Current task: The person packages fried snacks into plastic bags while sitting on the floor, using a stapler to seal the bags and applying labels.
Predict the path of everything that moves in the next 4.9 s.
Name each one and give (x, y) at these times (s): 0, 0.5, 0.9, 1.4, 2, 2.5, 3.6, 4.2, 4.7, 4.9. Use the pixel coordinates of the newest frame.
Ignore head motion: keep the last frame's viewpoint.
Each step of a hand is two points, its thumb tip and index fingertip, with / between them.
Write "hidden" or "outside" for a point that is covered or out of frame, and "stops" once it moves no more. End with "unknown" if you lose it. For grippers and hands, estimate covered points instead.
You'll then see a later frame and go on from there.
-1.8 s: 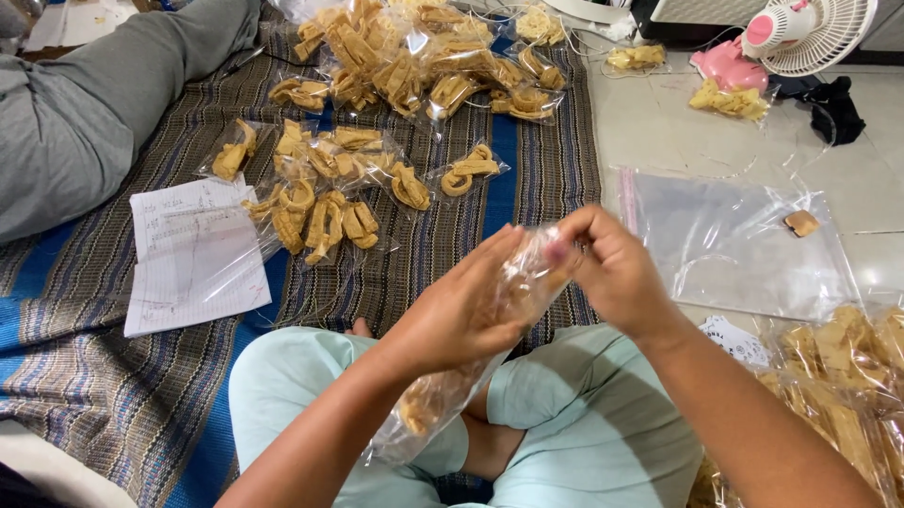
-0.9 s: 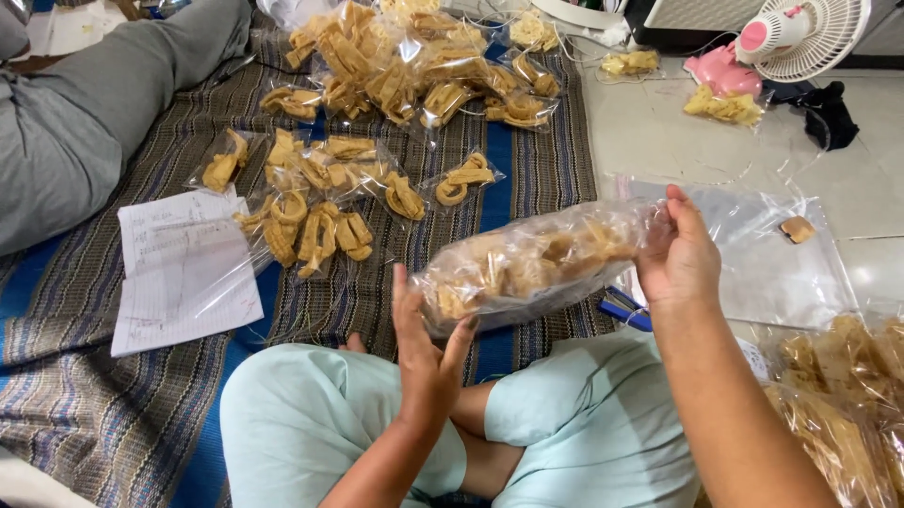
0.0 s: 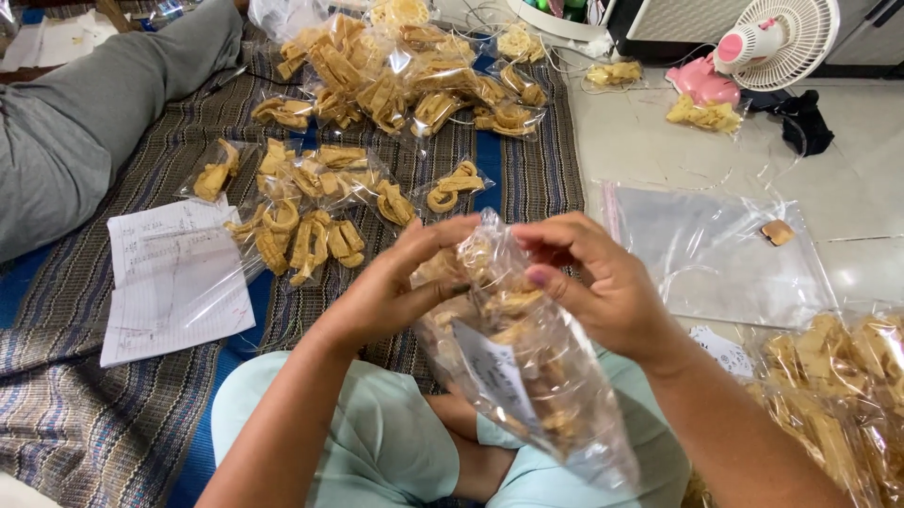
large clear bag of fried snacks: (523, 353) (420, 296) (435, 295) (526, 333) (467, 335) (443, 331) (481, 340) (487, 346) (479, 347) (479, 348)
left hand: (467, 294)/(481, 243) (497, 270)/(479, 236) (523, 285)/(504, 226) (548, 316)/(552, 221) (485, 268)/(451, 211) (458, 373)/(435, 238) (493, 413)/(493, 379) (505, 456)/(495, 424) (510, 463)/(495, 416) (508, 439)/(495, 411)
right hand: (532, 272)/(523, 229) (500, 287)/(523, 231) (559, 250)/(552, 241) (587, 261)/(566, 253) (512, 318)/(528, 261) (537, 331)/(505, 268) (514, 425)/(517, 398) (513, 462)/(507, 434) (521, 444)/(526, 444) (516, 425)/(517, 429)

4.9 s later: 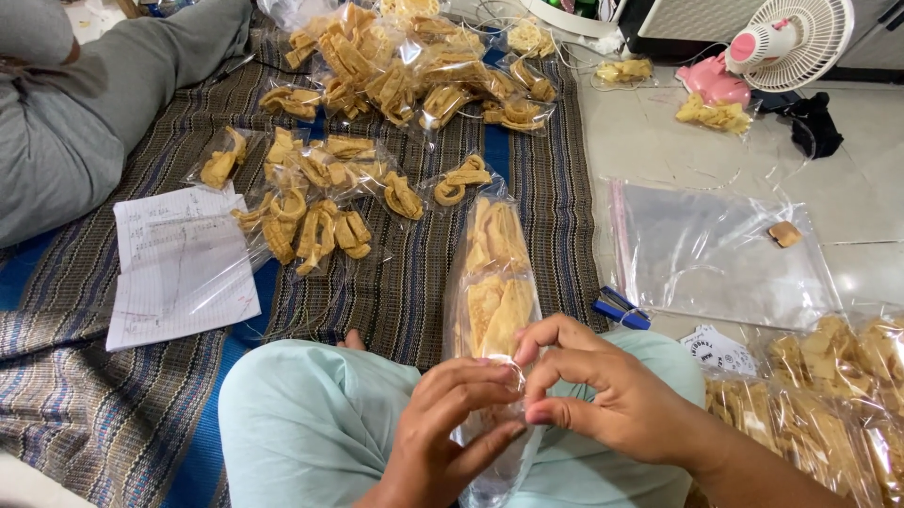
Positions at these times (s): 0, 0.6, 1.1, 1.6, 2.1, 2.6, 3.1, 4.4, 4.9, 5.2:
large clear bag of fried snacks: (494, 336) (487, 347) (479, 348) (483, 351) (488, 342) (489, 339) (489, 342) (496, 352) (499, 359) (497, 361)
left hand: (522, 426)/(510, 398) (495, 403)/(490, 398) (480, 384)/(487, 381) (486, 357)/(490, 349) (521, 430)/(491, 328) (533, 447)/(505, 345) (530, 442)/(507, 355) (514, 274)/(530, 236) (516, 286)/(516, 249) (515, 291)/(508, 242)
right hand: (532, 411)/(532, 416) (524, 405)/(511, 367) (502, 386)/(495, 363) (509, 365)/(499, 343) (516, 402)/(516, 389) (533, 422)/(539, 408) (534, 391)/(533, 390) (523, 287)/(512, 263) (540, 277)/(533, 265) (540, 270)/(535, 261)

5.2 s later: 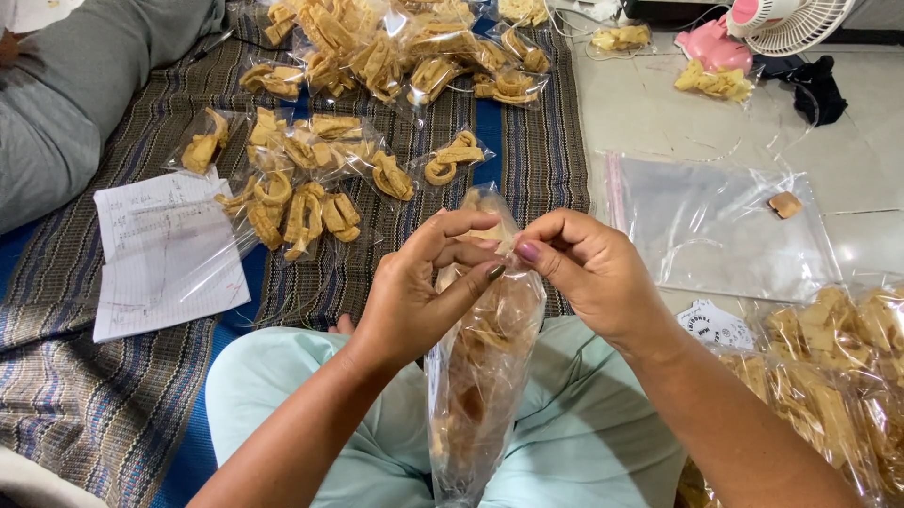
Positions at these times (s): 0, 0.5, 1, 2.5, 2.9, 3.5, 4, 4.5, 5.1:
large clear bag of fried snacks: (482, 346) (484, 343) (487, 344) (483, 307) (488, 258) (490, 312) (488, 340) stops
blue stapler: (611, 281) (611, 281) (611, 281) (611, 281) (602, 282) (695, 193) (560, 319) (564, 328) (554, 316)
left hand: (499, 272)/(490, 221) (498, 292)/(473, 215) (497, 290)/(479, 226) (490, 289)/(494, 278) (494, 278)/(496, 266) (514, 305)/(516, 298) (529, 320)/(526, 311) (529, 323)/(529, 308) (519, 324)/(525, 302)
right hand: (525, 249)/(521, 240) (516, 299)/(511, 264) (518, 294)/(516, 277) (605, 225)/(606, 215) (599, 309)/(607, 269) (695, 215)/(662, 169) (577, 364)/(548, 289) (583, 365)/(571, 311) (576, 344)/(555, 303)

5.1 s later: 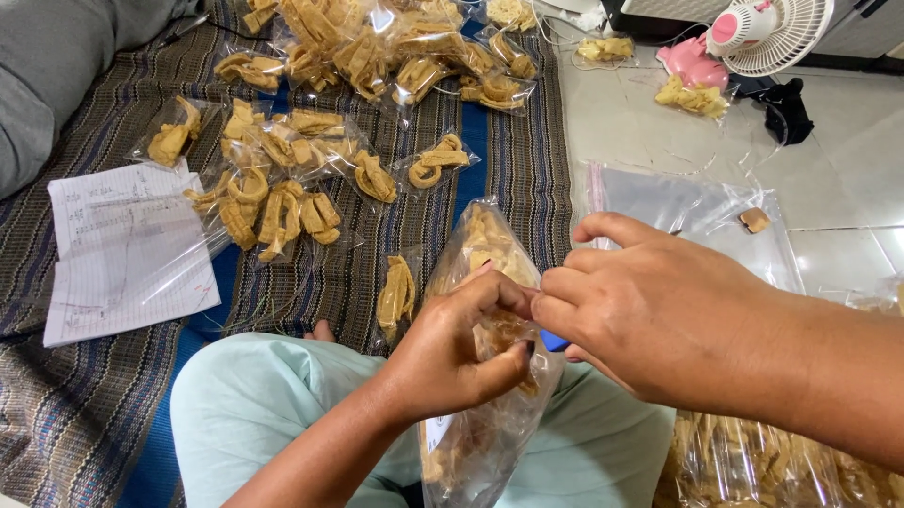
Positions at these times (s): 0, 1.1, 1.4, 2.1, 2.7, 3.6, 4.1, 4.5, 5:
large clear bag of fried snacks: (487, 356) (423, 136) (435, 121) (494, 329) (445, 345) (444, 345) (448, 345) (442, 348) (439, 350)
blue stapler: (555, 339) (543, 300) stops
small packet of fried snacks: (397, 294) (382, 316) (384, 286) (389, 153) stops
left hand: (517, 344)/(523, 322) outside/(340, 14) outside (402, 453)/(368, 450) (515, 420)/(476, 334) (510, 442)/(479, 361) (508, 441)/(479, 362) (505, 434)/(471, 349) (487, 400)/(447, 318)
right hand: (571, 364)/(552, 322) (416, 364)/(417, 351) (397, 288)/(405, 263) (535, 252)/(517, 244) (533, 391)/(517, 362) (505, 425)/(506, 394) (506, 434)/(480, 368) (501, 403)/(493, 340) (498, 361)/(483, 337)

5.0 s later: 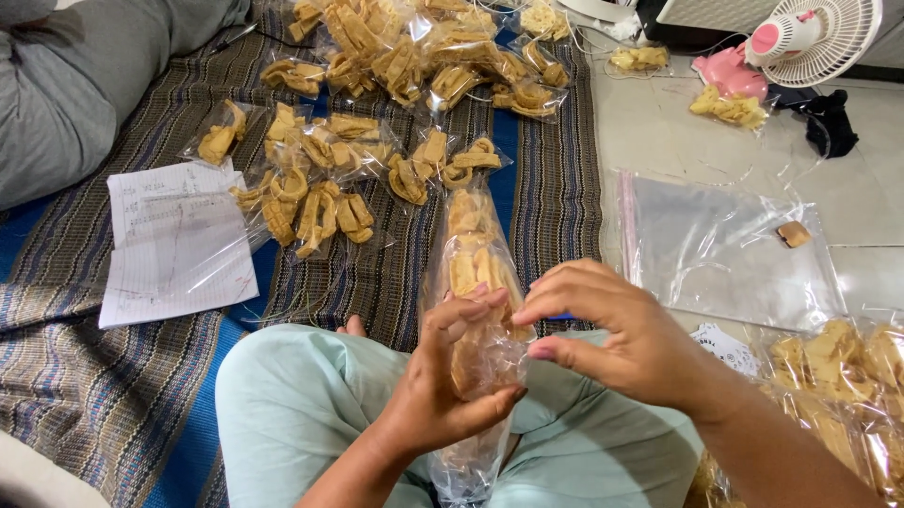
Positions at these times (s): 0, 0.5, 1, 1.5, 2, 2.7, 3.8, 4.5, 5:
left hand: (518, 390)/(482, 308) (524, 399)/(485, 331) (523, 413)/(489, 337) (530, 416)/(514, 343) (517, 397)/(519, 349) (503, 377)/(499, 364) (491, 386)/(489, 379) (496, 388)/(484, 372) (496, 388)/(492, 373)
right hand: (531, 351)/(517, 329) (513, 376)/(510, 366) (516, 383)/(514, 379) (514, 385)/(515, 379) (525, 363)/(522, 352) (523, 373)/(522, 367) (522, 380)/(498, 361) (513, 389)/(506, 351) (508, 385)/(502, 361)

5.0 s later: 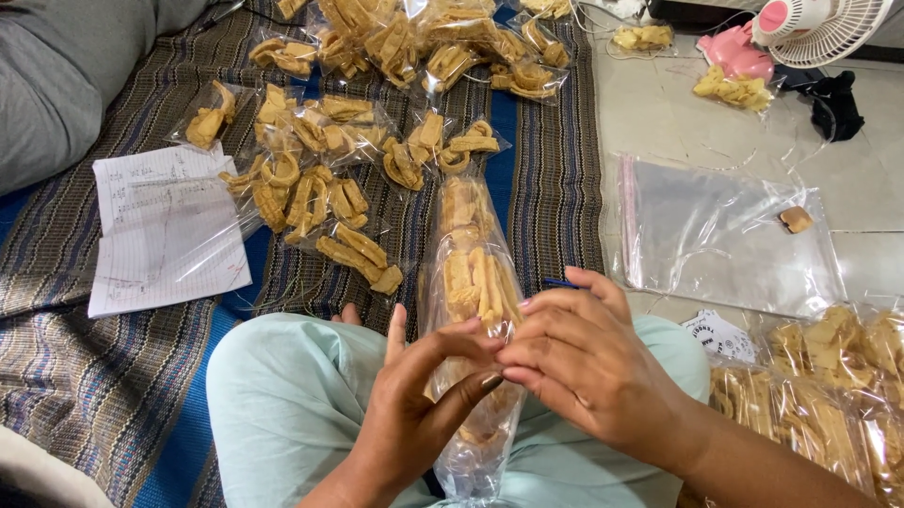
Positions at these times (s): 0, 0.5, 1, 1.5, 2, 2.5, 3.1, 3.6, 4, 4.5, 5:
large clear bag of fried snacks: (475, 332) (476, 325) (475, 322) (460, 307) (458, 281) (470, 311) (478, 321) (484, 321) (487, 323) (422, 306) (412, 232)
blue stapler: (561, 286) (561, 286) (561, 286) (561, 286) (540, 268) (551, 328) (542, 357) (554, 362) (554, 358) (562, 260) (533, 277)
left hand: (494, 380)/(491, 365) (455, 336)/(480, 280) (488, 329)/(492, 306) (458, 329)/(466, 316) (459, 328)/(467, 317) (495, 349)/(504, 339) (522, 357)/(518, 350) (533, 362)/(536, 349) (566, 389)/(539, 346) (396, 288)/(407, 259) (347, 210)/(338, 190)
right hand: (507, 378)/(501, 353) (503, 322)/(496, 316) (506, 317)/(508, 287) (547, 241)/(546, 228) (538, 277)/(539, 265) (583, 390)/(537, 297) (578, 364)/(563, 356) (597, 351)/(582, 362) (576, 354)/(569, 358) (566, 282)/(560, 251) (520, 247)/(512, 245)

